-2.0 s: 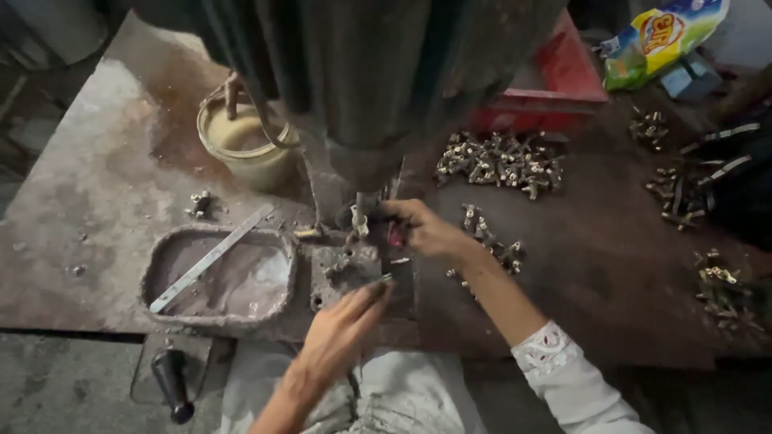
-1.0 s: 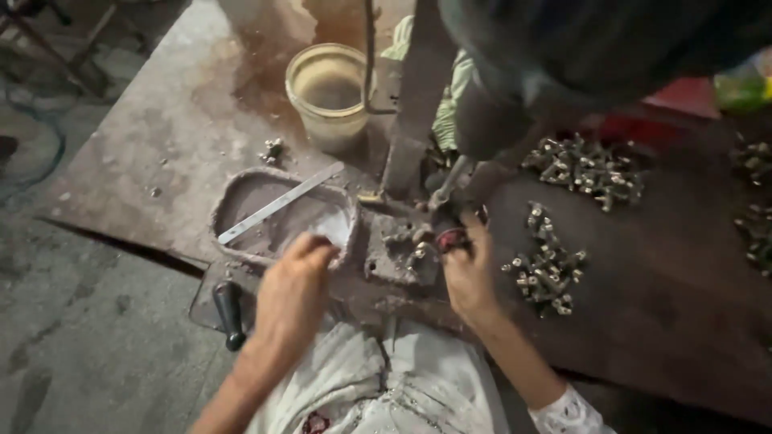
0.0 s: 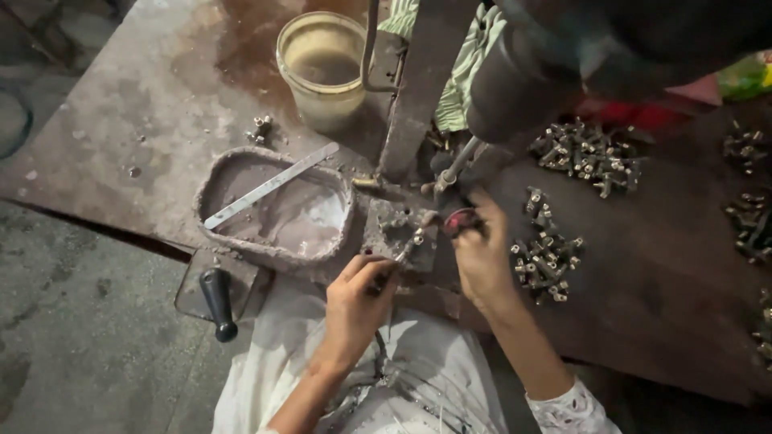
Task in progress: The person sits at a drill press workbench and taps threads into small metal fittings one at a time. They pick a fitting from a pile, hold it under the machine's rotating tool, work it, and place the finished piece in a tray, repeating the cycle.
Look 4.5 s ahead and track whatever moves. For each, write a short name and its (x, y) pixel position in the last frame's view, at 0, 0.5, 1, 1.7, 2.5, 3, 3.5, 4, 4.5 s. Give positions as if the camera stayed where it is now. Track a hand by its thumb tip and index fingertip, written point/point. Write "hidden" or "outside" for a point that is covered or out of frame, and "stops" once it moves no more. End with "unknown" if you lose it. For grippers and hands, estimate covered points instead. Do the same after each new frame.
red-handled black holding tool: (457, 215) (451, 216) (449, 220) (448, 221) (436, 225) (440, 229) (437, 314) (422, 250) (439, 238)
small brass valve fitting: (444, 182) (440, 184) (438, 185) (437, 188) (438, 196) (431, 198) hidden hidden hidden
small brass valve fitting: (393, 224) (387, 232) (380, 241) (381, 247) hidden hidden hidden (402, 230) (416, 211)
thin metal pin: (399, 257) hidden hidden hidden hidden hidden (457, 239) stops
left hand: (395, 274)/(393, 261) (394, 244)/(396, 218) (387, 248)/(381, 227) (390, 260)/(381, 234) (422, 230)/(444, 203) (419, 234)/(444, 200) (395, 277)/(395, 256) (394, 241)/(389, 216) (411, 254)/(416, 231)
right hand: (460, 233)/(475, 199) (455, 237)/(468, 201) (454, 230)/(468, 201) (453, 240)/(467, 207) (438, 238)/(436, 203) (439, 247)/(434, 213) (437, 316)/(427, 293) (429, 267)/(429, 232) (453, 250)/(460, 221)

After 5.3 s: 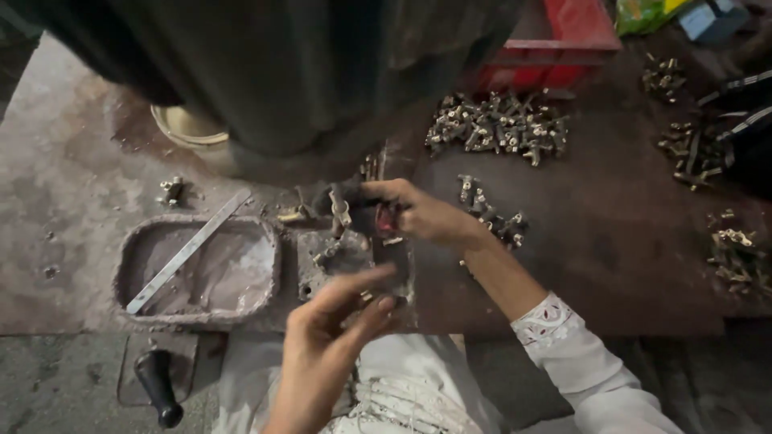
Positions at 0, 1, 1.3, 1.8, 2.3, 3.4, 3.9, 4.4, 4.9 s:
red-handled black holding tool: (378, 210) (380, 225) (379, 225) (390, 234) (387, 228) (380, 227) (388, 222) (395, 222) (380, 309)
small brass valve fitting: (339, 210) (358, 192) (361, 193) (370, 205) (363, 200) (358, 202) (359, 202) hidden hidden
small brass valve fitting: (329, 253) (329, 253) (329, 253) (329, 253) (329, 253) (301, 266) (229, 215) (167, 190) (295, 245)
small brass valve fitting: (376, 298) (319, 256) stops
thin metal pin: (392, 241) hidden hidden (252, 281) (324, 286) hidden hidden hidden hidden
left hand: (385, 313)/(396, 292) (369, 308)/(377, 280) (236, 287)/(246, 277) (245, 292)/(249, 278) (325, 304)/(318, 290) (314, 283)/(308, 264) (281, 239)/(250, 195) (281, 221)/(234, 196) (334, 312)/(335, 283)
right hand: (389, 231)/(346, 204) (396, 232)/(388, 202) (390, 247)/(393, 206) (395, 253)/(399, 219) (395, 247)/(395, 214) (387, 241)/(375, 217) (385, 236)/(384, 202) (385, 233)/(382, 199) (391, 325)/(379, 310)

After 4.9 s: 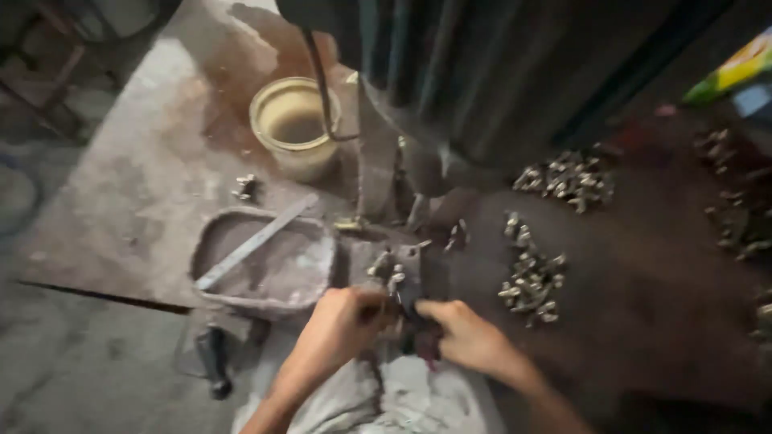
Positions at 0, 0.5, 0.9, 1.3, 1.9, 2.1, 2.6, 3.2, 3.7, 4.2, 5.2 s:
red-handled black holding tool: (420, 330) (416, 281) (421, 263) (412, 248) (423, 233) (432, 231) (428, 228) (420, 259) (434, 260) (431, 257) (428, 245)
small brass valve fitting: (399, 253) (392, 269) (411, 227) (387, 225) (388, 229) (396, 224) (394, 218) (411, 224) (422, 230) (416, 228) (415, 219)
small brass valve fitting: (386, 268) (386, 268) (386, 268) (386, 268) (386, 268) (386, 268) (386, 268) (386, 268) (386, 268) (386, 268) (383, 251)
small brass valve fitting: hidden hidden hidden hidden (458, 320) (478, 288) (411, 255) (395, 279) stops
thin metal pin: hidden hidden hidden hidden hidden hidden (456, 262) hidden hidden (385, 303) hidden
left hand: (388, 323)/(391, 296) (369, 278)/(375, 251) (407, 251)/(404, 221) (450, 272)/(446, 269) (430, 331)/(436, 321) (428, 317)/(445, 292) (412, 286)/(420, 259) (325, 319)/(341, 294) (302, 290)/(305, 279) (380, 322)/(376, 306) (379, 275)/(377, 254)
right hand: (429, 347)/(418, 331) (436, 305)/(428, 260) (435, 280)/(439, 249) (430, 266)/(423, 230) (429, 240)/(423, 214) (430, 243)/(407, 221) (434, 243)/(424, 210) (431, 278)/(435, 246) (440, 277)/(450, 251) (434, 273)/(444, 243) (438, 265)/(443, 233)

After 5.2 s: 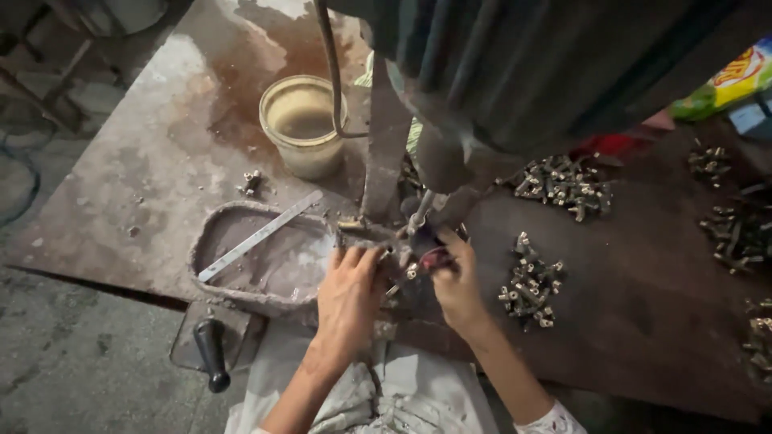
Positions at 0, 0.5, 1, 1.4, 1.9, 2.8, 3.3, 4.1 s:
red-handled black holding tool: (428, 250) (427, 265) (418, 290) (417, 301) (404, 282) (416, 268) (416, 258) (437, 236)
small brass valve fitting: (416, 223) (413, 236) (398, 269) hidden hidden hidden hidden hidden
small brass valve fitting: (384, 256) (372, 296) (372, 291) (373, 286) (373, 281) (387, 253) (389, 235) (404, 226)
left hand: (378, 279)/(377, 257) (370, 304)/(363, 282) (361, 266)/(375, 237) (338, 261)/(340, 244) (385, 326)/(378, 305) (444, 339)/(446, 328) (520, 249)/(509, 237) (398, 318)/(419, 278)
right hand: (437, 270)/(444, 238) (428, 276)/(433, 240) (435, 300)/(429, 264) (442, 336)/(417, 306) (428, 307)/(406, 289) (433, 272)/(426, 245) (427, 278)/(430, 239) (453, 253)/(434, 212)

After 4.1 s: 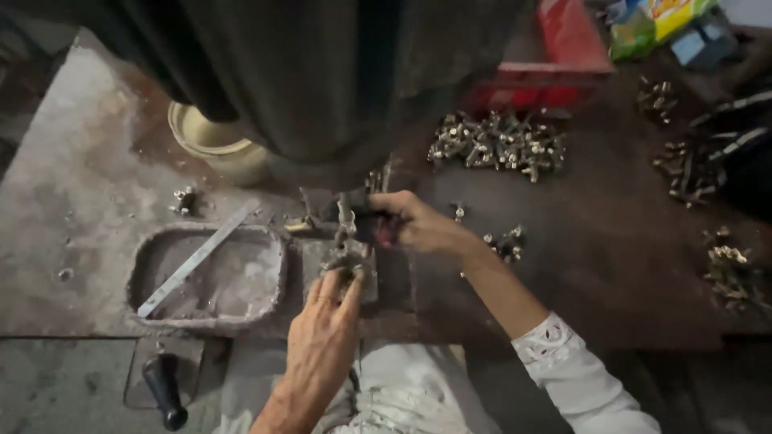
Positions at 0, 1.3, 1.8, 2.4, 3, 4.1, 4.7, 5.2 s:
red-handled black holding tool: (379, 222) (378, 254) (391, 252) (378, 256) (373, 248) (375, 311) (370, 268) (380, 254)
small brass valve fitting: (345, 218) (358, 227) (370, 225) (355, 228) (353, 224) hidden hidden hidden
small brass valve fitting: (325, 282) (325, 282) (325, 282) (325, 282) (322, 266) hidden (342, 255) (346, 243)
small brass valve fitting: (344, 270) (307, 287) stops
thin metal pin: hidden hidden (245, 311) (327, 298) hidden hidden hidden hidden
left hand: (349, 314)/(364, 269) (228, 315)/(232, 305) (238, 319)/(244, 306) (326, 318)/(320, 307) (326, 281)/(330, 270) (308, 295)/(312, 275) (333, 278)/(322, 248) (382, 328)/(376, 295)
right hand: (397, 236)/(371, 198) (386, 275)/(393, 241) (394, 272)/(403, 238) (386, 270)/(386, 238) (387, 269)/(387, 235) (393, 312)/(368, 282) (388, 295)/(385, 253) (399, 260)/(396, 240)

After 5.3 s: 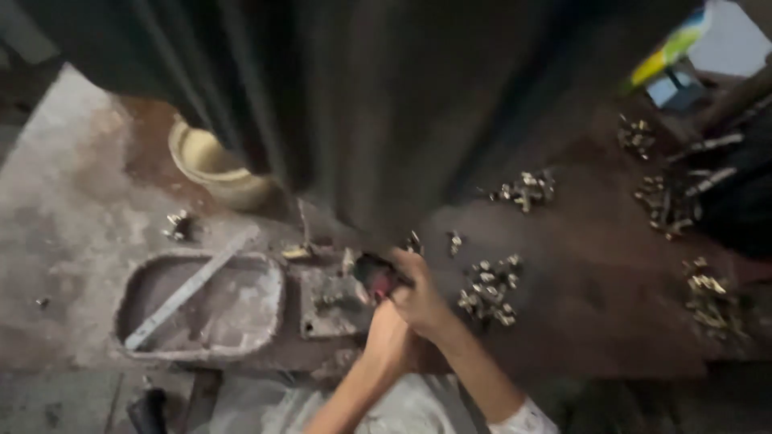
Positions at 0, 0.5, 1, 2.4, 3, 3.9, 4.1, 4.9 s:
red-handled black holding tool: (378, 277) (377, 265) (386, 264) (382, 262) (391, 283) (387, 278) stops
small brass valve fitting: (349, 262) (341, 259) (352, 262) (348, 251) (370, 256) (366, 253) stops
small brass valve fitting: (328, 300) (328, 300) (328, 300) (328, 300) (328, 300) (328, 300) (328, 300) (313, 307)
small brass valve fitting: hidden (416, 348) (393, 357) (346, 315) stops
left hand: (424, 315)/(425, 299) (413, 358)/(415, 346) (367, 347)/(386, 346) (406, 321)/(409, 304) (245, 348)/(252, 339) (335, 354)/(325, 342) (346, 350)/(337, 333) (320, 316)/(307, 289)
right hand: (388, 299)/(395, 259) (383, 272)/(375, 240) (382, 272)/(362, 247) (401, 274)/(372, 248) (402, 300)/(404, 265) (393, 290)/(400, 257) stops

